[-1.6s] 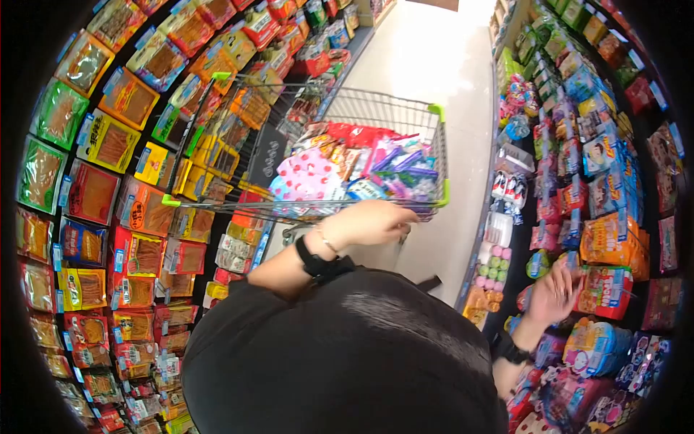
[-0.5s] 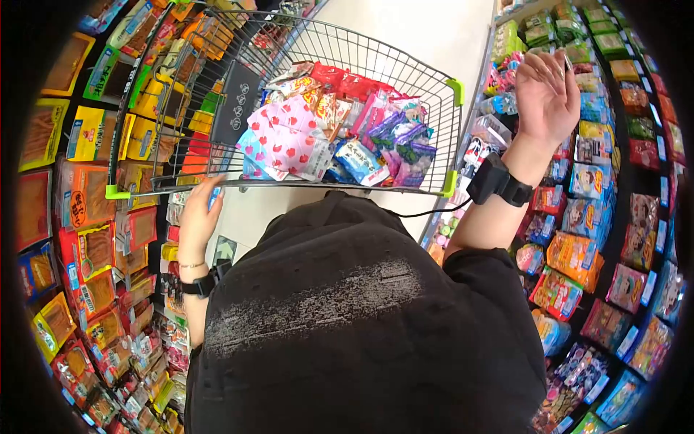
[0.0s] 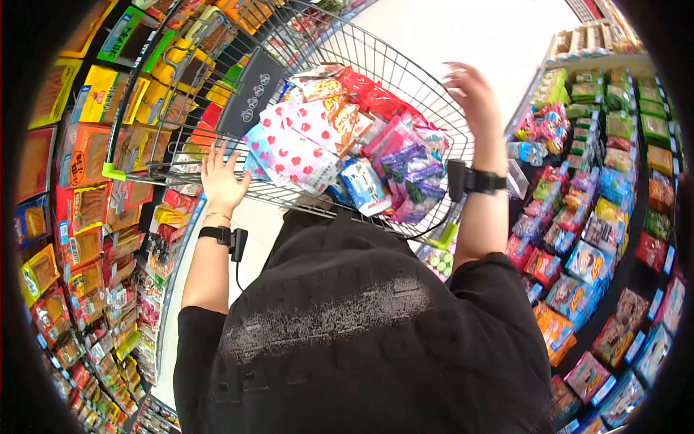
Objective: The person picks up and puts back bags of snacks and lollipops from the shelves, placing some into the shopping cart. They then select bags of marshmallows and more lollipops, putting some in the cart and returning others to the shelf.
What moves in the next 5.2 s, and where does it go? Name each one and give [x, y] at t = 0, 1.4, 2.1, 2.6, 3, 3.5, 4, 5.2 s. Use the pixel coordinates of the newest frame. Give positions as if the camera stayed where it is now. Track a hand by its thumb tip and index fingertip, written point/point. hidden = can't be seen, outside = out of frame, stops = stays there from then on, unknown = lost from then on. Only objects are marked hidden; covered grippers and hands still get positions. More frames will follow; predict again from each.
wire shopping cart with green corners: [298, 125] [313, 110] [297, 120] [291, 120] [292, 119] [271, 116] [169, 160] [169, 160]
brown and white lollipop bag: [345, 122] [345, 122] [345, 122] [335, 126] [343, 110] [390, 125] [321, 204] [383, 424]
brown and white lollipop bag: [335, 117] [335, 117] [335, 117] [330, 125] [336, 108] [331, 85] [227, 179] [371, 406]
left hand: [246, 169]/[236, 153] [245, 166]/[242, 159] [244, 168]/[239, 160] [244, 166]/[238, 159] [244, 167]/[237, 160] [248, 163]/[237, 149] [193, 198]/[227, 167] [350, 412]/[366, 403]
right hand: [460, 75]/[452, 65] [367, 97]/[380, 90] [354, 101]/[360, 90] [329, 102]/[337, 116] [340, 102]/[345, 109] [397, 82]/[395, 81] [345, 151]/[329, 140] [366, 421]/[377, 417]

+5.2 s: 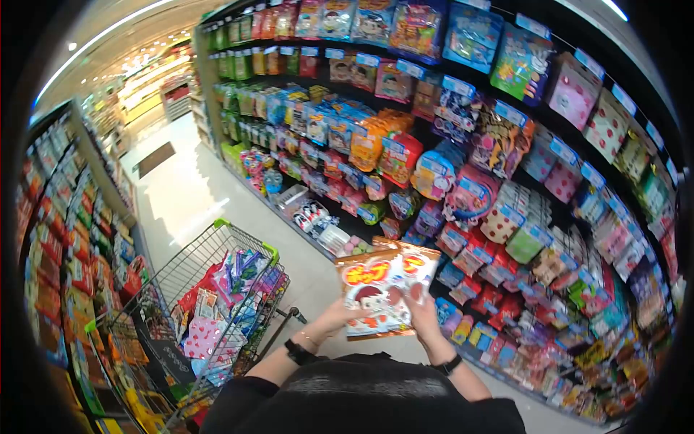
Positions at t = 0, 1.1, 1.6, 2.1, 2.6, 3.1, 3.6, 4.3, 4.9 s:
wire shopping cart with green corners: [195, 315] [195, 315] [195, 315] [195, 315] [187, 300] [166, 278] [174, 221] [185, 163] [197, 215]
brown and white lollipop bag: [415, 277] [493, 269] [544, 340] [495, 301] [267, 277] [243, 256] [234, 210] [220, 159] [288, 125]
brown and white lollipop bag: [372, 293] [345, 225] [465, 257] [397, 277] [225, 351] [217, 340] [199, 271] [191, 213] [186, 200]
left hand: [370, 313]/[372, 300] [365, 244]/[373, 236] [455, 263]/[461, 257] [391, 279]/[389, 281] [224, 365]/[219, 362] [213, 351]/[209, 345] [195, 276]/[193, 274] [187, 217]/[182, 219] [180, 201]/[181, 203]
right hand: [405, 296]/[406, 285] [499, 283]/[487, 273] [546, 352]/[548, 349] [498, 314]/[505, 305] [279, 273]/[279, 273] [242, 255]/[250, 264] [232, 215]/[237, 218] [222, 159]/[220, 165] [290, 125]/[289, 123]

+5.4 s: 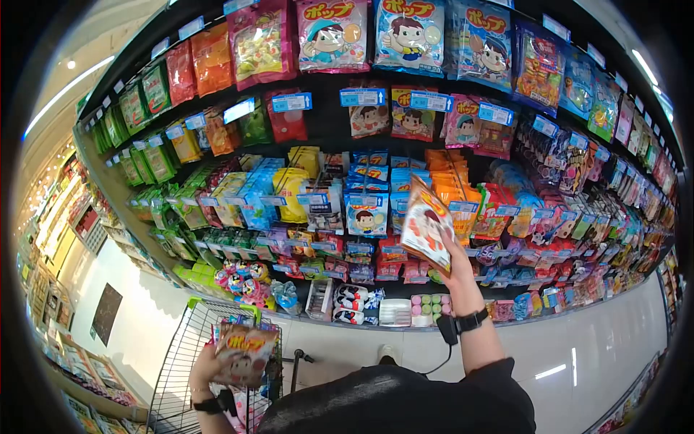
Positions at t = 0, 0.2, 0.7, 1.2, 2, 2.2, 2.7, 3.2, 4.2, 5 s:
brown and white lollipop bag: [427, 226] [405, 180] [384, 133] [368, 146] [381, 149] [380, 151] [379, 151] [382, 148] [369, 134] [363, 124]
brown and white lollipop bag: [244, 356] [286, 289] [306, 241] [304, 209] [298, 209] [295, 210] [289, 213] [288, 218] [283, 220] [308, 219]
left hand: [238, 360]/[235, 349] [279, 294]/[268, 286] [308, 228]/[304, 225] [299, 194]/[294, 190] [280, 193]/[278, 194] [276, 194]/[275, 193] [271, 198]/[271, 196] [269, 204]/[269, 202] [267, 209]/[267, 206] [299, 207]/[298, 200]
right hand: [444, 234]/[438, 224] [418, 184]/[422, 175] [399, 128]/[396, 126] [387, 137]/[386, 136] [391, 138]/[389, 134] [388, 137]/[386, 134] [388, 136]/[392, 129] [387, 136]/[390, 132] [378, 122]/[380, 119] [376, 103]/[375, 105]

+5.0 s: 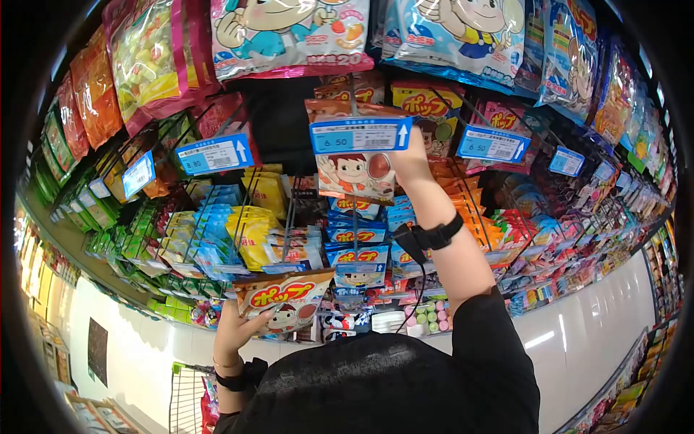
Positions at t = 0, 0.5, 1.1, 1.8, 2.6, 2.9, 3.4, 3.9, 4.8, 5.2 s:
wire shopping cart with green corners: [195, 401] [195, 401] [195, 401] [195, 401] [195, 401] [195, 401] [195, 401] [195, 401] outside outside
brown and white lollipop bag: [352, 157] [353, 112] [353, 112] [353, 112] [353, 112] hidden hidden hidden hidden hidden
brown and white lollipop bag: [284, 303] [309, 282] [331, 198] [329, 188] [343, 151] [338, 130] [341, 136] [334, 159] stops
left hand: [270, 315]/[266, 299] [308, 295]/[295, 268] [318, 253]/[311, 238] [308, 279]/[304, 269] [300, 271]/[305, 263] [279, 254]/[288, 249] [241, 251]/[256, 246] [239, 321]/[247, 311] outside outside
right hand: [376, 124]/[373, 124] [405, 140]/[431, 113] [381, 156]/[372, 148] [378, 134]/[370, 130] [369, 108]/[365, 103] [366, 103]/[362, 100] [372, 103]/[374, 102] [405, 255]/[419, 231] outside outside

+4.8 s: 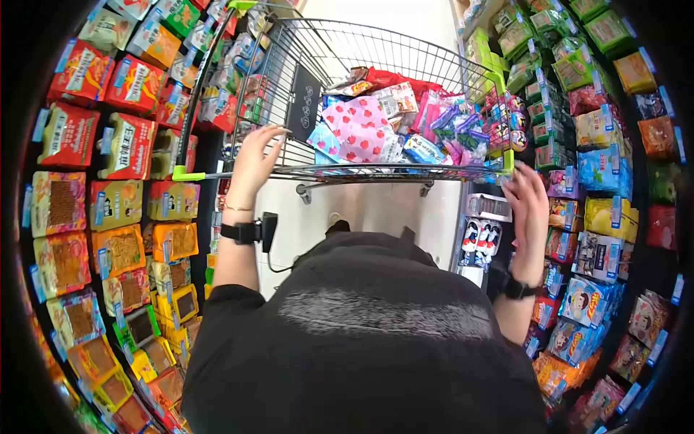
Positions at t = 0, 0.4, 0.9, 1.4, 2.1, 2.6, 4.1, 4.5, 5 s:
wire shopping cart with green corners: [352, 109] [347, 115] [351, 115] [359, 121] [350, 112] [349, 104] stops
brown and white lollipop bag: hidden hidden [401, 93] [401, 104] [376, 94] [339, 104] [526, 193] [540, 205] [541, 235]
brown and white lollipop bag: [395, 101] [395, 101] [395, 101] [390, 100] [363, 60] [303, 76] [457, 198] [518, 191] [553, 218]
left hand: [282, 141]/[284, 131] [279, 146]/[269, 132] [279, 142]/[271, 130] [279, 135]/[277, 125] [273, 135]/[271, 128] [268, 78]/[314, 76] [446, 173]/[445, 170] [506, 176]/[507, 176] [553, 204]/[567, 215]
right hand: [522, 180]/[520, 167] [440, 40]/[430, 39] [401, 102]/[405, 105] [392, 106]/[396, 112] [381, 57]/[375, 58] [319, 122]/[318, 119] [541, 209]/[525, 193] [553, 216]/[556, 206] [556, 220]/[539, 210]

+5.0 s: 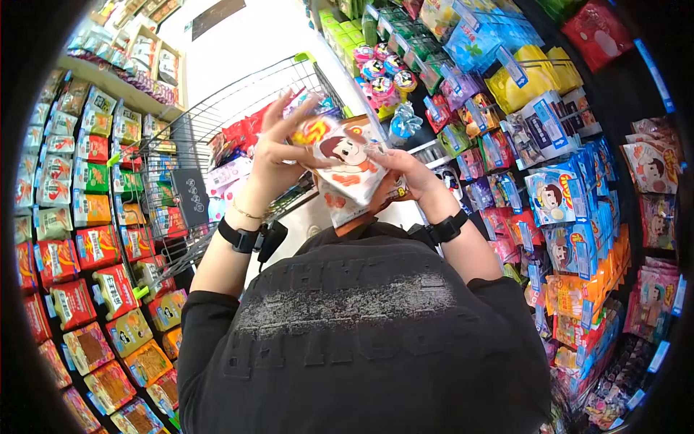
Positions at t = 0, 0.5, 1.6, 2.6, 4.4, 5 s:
brown and white lollipop bag: [380, 179] [353, 171] [345, 228] [506, 405] [648, 184] [652, 191]
brown and white lollipop bag: [342, 163] [325, 113] [320, 148] [438, 275] hidden [412, 60]
left hand: [316, 155]/[332, 153] [289, 115]/[304, 107] [302, 151]/[321, 152] [409, 274]/[414, 261] unknown
right hand: [378, 152]/[360, 156] [359, 147]/[352, 147] [335, 253]/[358, 233] [499, 414]/[507, 398] [659, 205]/[658, 200] [665, 220]/[666, 213]

